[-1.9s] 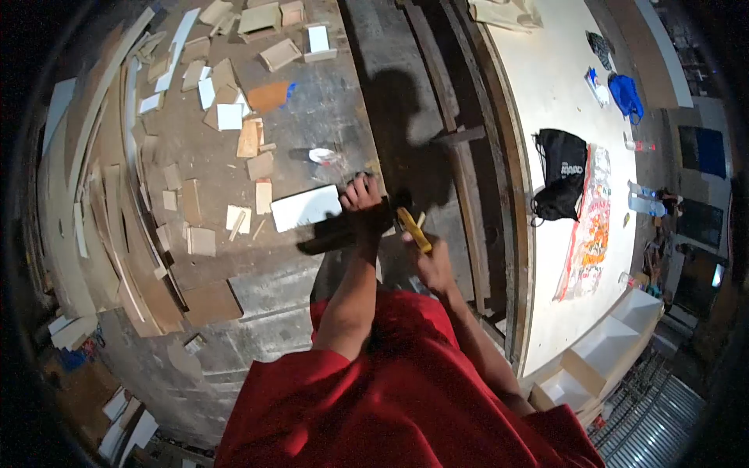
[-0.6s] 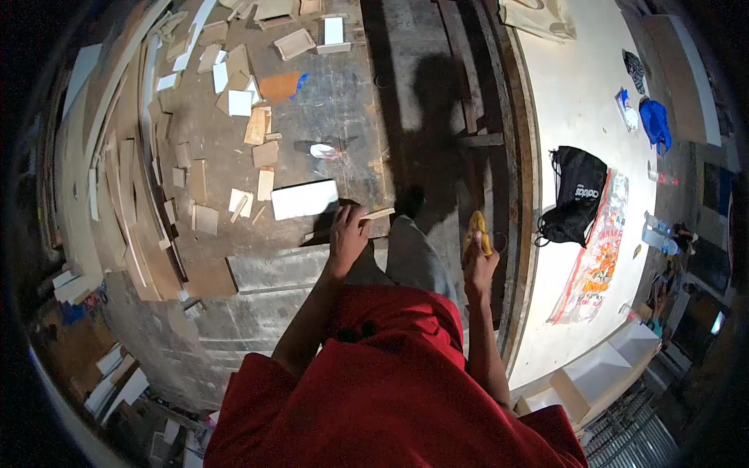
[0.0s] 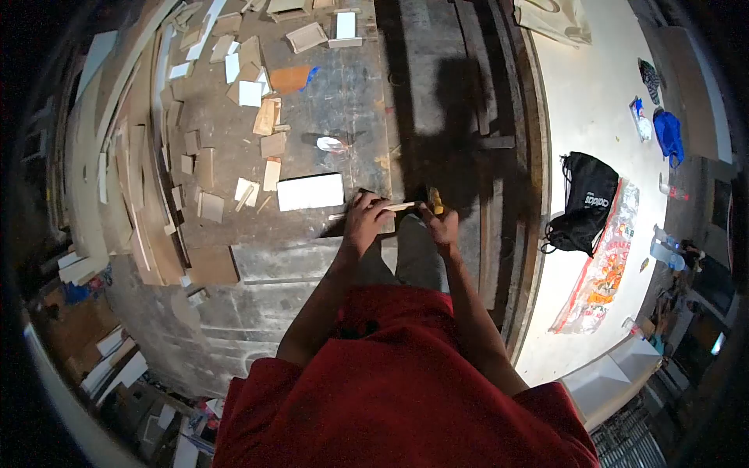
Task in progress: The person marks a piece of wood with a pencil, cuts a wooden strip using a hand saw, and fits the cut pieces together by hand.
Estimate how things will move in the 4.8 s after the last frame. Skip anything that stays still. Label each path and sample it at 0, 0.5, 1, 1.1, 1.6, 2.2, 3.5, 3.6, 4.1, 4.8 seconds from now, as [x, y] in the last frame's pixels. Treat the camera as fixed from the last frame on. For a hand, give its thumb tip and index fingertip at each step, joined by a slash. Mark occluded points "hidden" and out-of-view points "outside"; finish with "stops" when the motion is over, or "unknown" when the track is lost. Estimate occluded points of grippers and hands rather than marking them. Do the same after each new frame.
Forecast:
hand saw with yellow handle: [434, 199] [427, 194] [445, 203] [452, 213] [454, 222] [426, 197] [449, 237] stops
thin wooden strip: [396, 207] [395, 211] [402, 210] [404, 210] [402, 210] [398, 211] [238, 207] stops
left hand: [393, 213]/[390, 201] [387, 217]/[385, 208] [389, 216]/[386, 207] [391, 216]/[387, 207] [385, 214]/[386, 208] [387, 206]/[384, 203] [226, 217]/[225, 216] stops
right hand: [425, 207]/[427, 214] [424, 213]/[422, 211] [441, 215]/[441, 219] [447, 223]/[446, 225] [445, 232]/[444, 236] [417, 206]/[423, 212] [443, 234]/[443, 234] [441, 235]/[443, 236] [447, 237]/[445, 240] [445, 237]/[444, 243]

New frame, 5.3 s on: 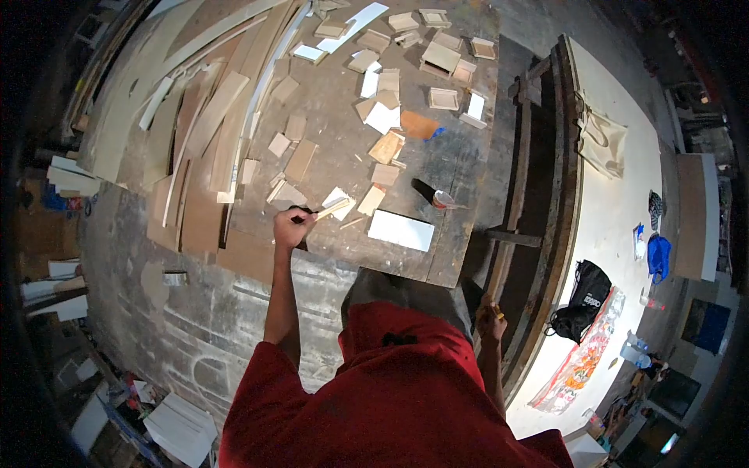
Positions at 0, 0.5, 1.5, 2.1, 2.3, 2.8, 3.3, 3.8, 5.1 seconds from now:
hand saw with yellow handle: [494, 309] [497, 311] [493, 277] [528, 297] [516, 296] [490, 294] [484, 289] [487, 287] [491, 287]
thin wooden strip: [329, 211] [413, 265] [474, 278] stops
left hand: [314, 215]/[308, 217] [392, 262]/[386, 259] [467, 275]/[463, 271] [465, 275]/[463, 272] [459, 272]/[457, 270] [457, 270]/[452, 270] [459, 274]/[459, 272] [451, 258]/[464, 267] [466, 254]/[465, 241]
right hand: [493, 302]/[488, 304] [497, 304]/[492, 308] [484, 281]/[486, 284] [523, 302]/[514, 309] [511, 313]/[504, 316] [484, 314]/[479, 312] [478, 312]/[475, 311] [480, 311]/[478, 307] [485, 318]/[487, 305]

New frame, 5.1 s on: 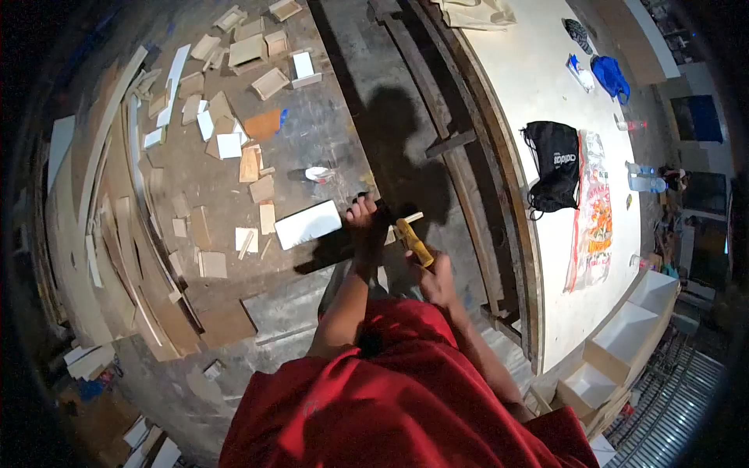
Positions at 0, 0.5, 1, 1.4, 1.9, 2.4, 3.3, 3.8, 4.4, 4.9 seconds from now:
left hand: [377, 206]/[368, 194] [373, 202]/[366, 193] [374, 205]/[367, 196] [374, 203]/[366, 197] [376, 206]/[366, 199] [374, 202]/[365, 197] [369, 205]/[364, 201] [366, 206]/[363, 203] [378, 212]/[371, 209] [376, 227]/[375, 218]
right hand: [416, 266]/[413, 251] [409, 269]/[404, 255] [410, 264]/[408, 259] [409, 268]/[407, 263] [414, 265]/[413, 258] [412, 258]/[411, 262] [406, 254]/[407, 258] [403, 254]/[404, 259] [411, 265]/[410, 267] [410, 256]/[411, 259]

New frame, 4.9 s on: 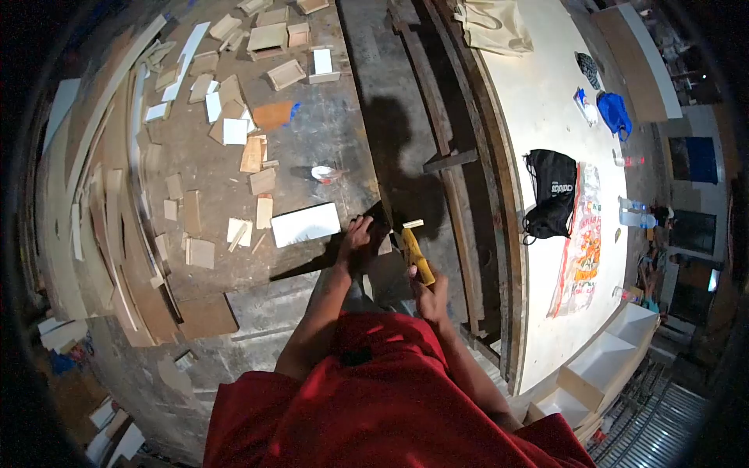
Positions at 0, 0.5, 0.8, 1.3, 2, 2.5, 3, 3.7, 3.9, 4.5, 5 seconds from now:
left hand: [375, 235]/[375, 226] [380, 220]/[376, 207] [377, 213]/[371, 197] stops
right hand: [412, 268]/[411, 271] [411, 272]/[409, 269] [415, 282]/[408, 269] [419, 274]/[411, 262] [411, 267]/[409, 273] [413, 267]/[413, 271] [413, 261]/[411, 260] [412, 253]/[411, 255] [424, 256]/[421, 258] [410, 258]/[410, 262] [415, 258]/[412, 258]

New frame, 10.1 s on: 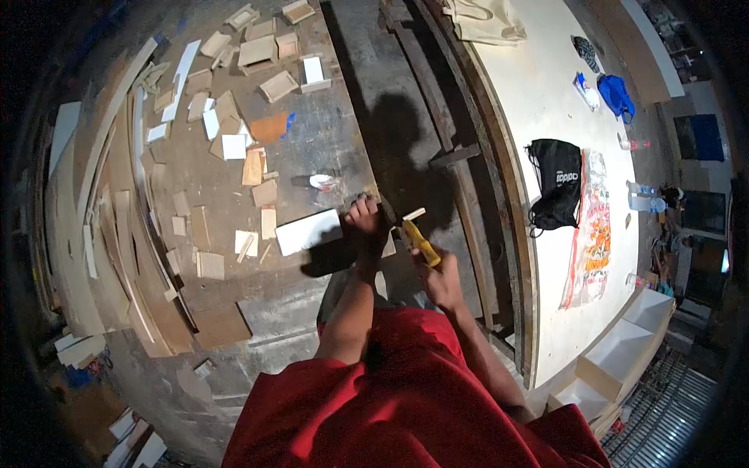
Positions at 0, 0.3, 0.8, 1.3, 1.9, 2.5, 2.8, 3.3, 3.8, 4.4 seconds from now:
hand saw with yellow handle: [411, 232] [421, 227] [431, 215] [415, 209] [443, 193] [474, 183] [489, 140] [166, 239] [168, 248] [211, 205]
thin wooden strip: [408, 218] [408, 218] [404, 219] [402, 219] [436, 206] [453, 196] [389, 224] [205, 306] [210, 292] [196, 301]
short wooden strip offcut: hidden hidden hidden hidden [391, 226] [360, 238] [195, 299] [156, 311] stops
left hand: [380, 208]/[369, 198] [377, 207]/[369, 198] [377, 209]/[372, 198] [378, 209]/[373, 197] [389, 213]/[379, 210] [358, 249]/[349, 245] [199, 301]/[195, 299] [183, 312]/[181, 304] [214, 313]/[215, 311] [203, 320]/[204, 318]
right hand: [417, 254]/[415, 257] [432, 249]/[430, 255] [424, 212]/[424, 219] [413, 209]/[414, 216] [444, 198]/[446, 202] [463, 194]/[464, 196] [465, 207]/[464, 202] [209, 316]/[214, 313] [199, 293]/[212, 294] [249, 207]/[241, 221]

